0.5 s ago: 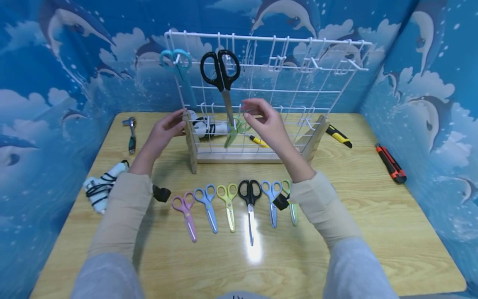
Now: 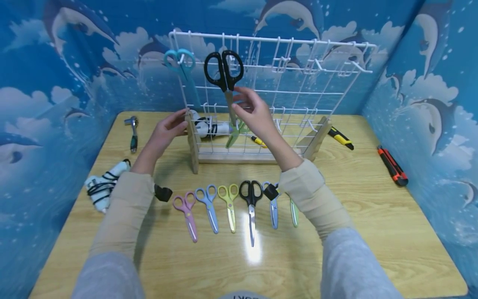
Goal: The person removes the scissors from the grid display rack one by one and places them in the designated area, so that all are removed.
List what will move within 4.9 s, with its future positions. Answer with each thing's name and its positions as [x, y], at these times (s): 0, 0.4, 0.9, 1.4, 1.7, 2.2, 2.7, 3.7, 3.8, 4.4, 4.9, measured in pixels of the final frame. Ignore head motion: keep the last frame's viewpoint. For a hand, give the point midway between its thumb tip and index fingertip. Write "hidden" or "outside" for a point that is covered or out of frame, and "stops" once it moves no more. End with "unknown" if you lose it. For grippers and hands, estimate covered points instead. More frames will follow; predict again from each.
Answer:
large black-handled scissors: [228, 91] [227, 92] [229, 92] [247, 105] [274, 133] [309, 170] [318, 194] [318, 204] stops
right hand: [232, 97] [228, 101] [229, 101] [248, 116] [276, 142] [312, 176] [319, 197] [320, 209] [320, 210] [310, 192] [259, 165]

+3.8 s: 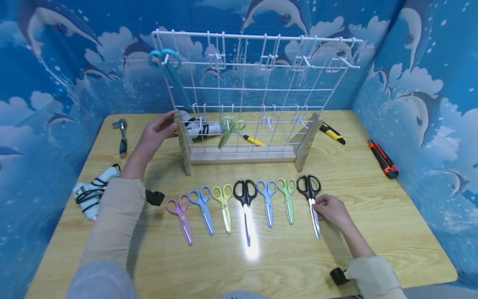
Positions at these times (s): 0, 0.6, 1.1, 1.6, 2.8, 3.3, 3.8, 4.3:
small light green scissors: [228, 131] [228, 131] [228, 131] [228, 131] [242, 141] [292, 153] [335, 175] [340, 192]
right hand: [314, 206] [303, 189] [252, 164] [229, 140] [241, 149] [294, 163] [336, 180] [343, 194]

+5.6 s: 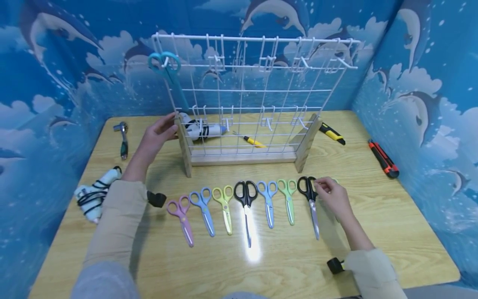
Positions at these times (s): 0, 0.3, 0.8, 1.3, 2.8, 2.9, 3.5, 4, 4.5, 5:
turquoise scissors with blade cover: [172, 77] [172, 77] [172, 77] [172, 77] [167, 74] [168, 75] [259, 90] [343, 134] [363, 182] [357, 196]
right hand: [314, 184] [268, 179] [210, 130] [188, 100] [176, 102] [179, 104] [259, 118] [342, 148] [364, 190] [360, 201]

